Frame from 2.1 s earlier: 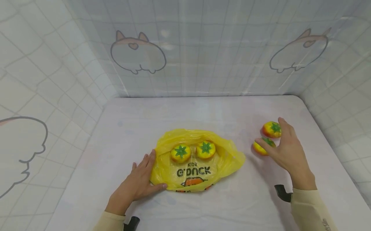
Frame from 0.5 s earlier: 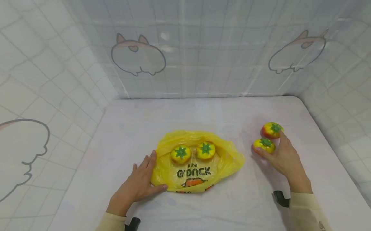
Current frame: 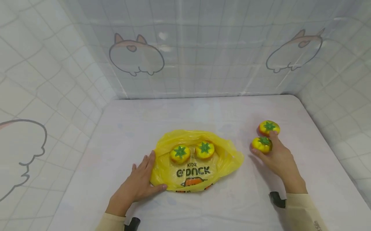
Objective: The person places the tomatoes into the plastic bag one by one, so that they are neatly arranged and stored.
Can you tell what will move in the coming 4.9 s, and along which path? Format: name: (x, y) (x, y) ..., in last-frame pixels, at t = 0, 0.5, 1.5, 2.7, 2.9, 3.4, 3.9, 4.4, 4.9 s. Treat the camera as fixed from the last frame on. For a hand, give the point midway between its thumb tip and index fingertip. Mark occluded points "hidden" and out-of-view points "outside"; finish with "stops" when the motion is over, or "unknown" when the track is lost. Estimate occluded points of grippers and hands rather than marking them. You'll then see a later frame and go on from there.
yellow-red toy tomato: (262, 144) (262, 143) (260, 144) (246, 134) (240, 134) (223, 134) (208, 141) (187, 156) (180, 170)
right hand: (259, 141) (261, 142) (257, 142) (243, 133) (236, 132) (219, 132) (202, 140) (181, 156) (173, 170)

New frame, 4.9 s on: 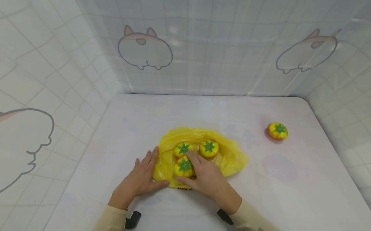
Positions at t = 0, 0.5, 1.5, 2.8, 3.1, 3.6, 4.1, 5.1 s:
right hand: (177, 167) (179, 170) (179, 170) (204, 140) (218, 134) (241, 126) (257, 121) (274, 119)

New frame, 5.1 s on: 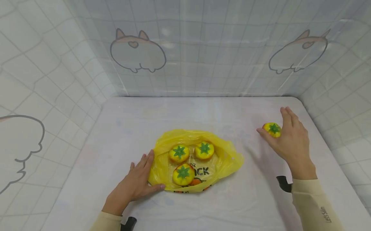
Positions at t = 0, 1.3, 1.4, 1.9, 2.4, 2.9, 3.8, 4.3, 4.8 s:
right hand: (268, 120) (274, 127) (274, 127) (272, 129) (271, 130) (269, 130) (270, 131) (269, 130) (264, 128)

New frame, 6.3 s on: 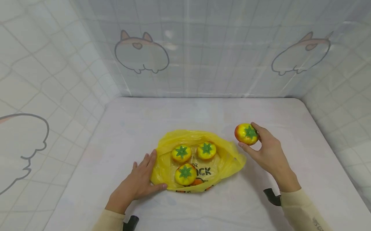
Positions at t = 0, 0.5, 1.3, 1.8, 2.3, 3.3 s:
yellow-red toy tomato: (246, 134) (234, 140) (218, 154) (214, 162) (213, 166) (212, 171)
right hand: (242, 135) (230, 141) (213, 157) (209, 163) (208, 168) (207, 175)

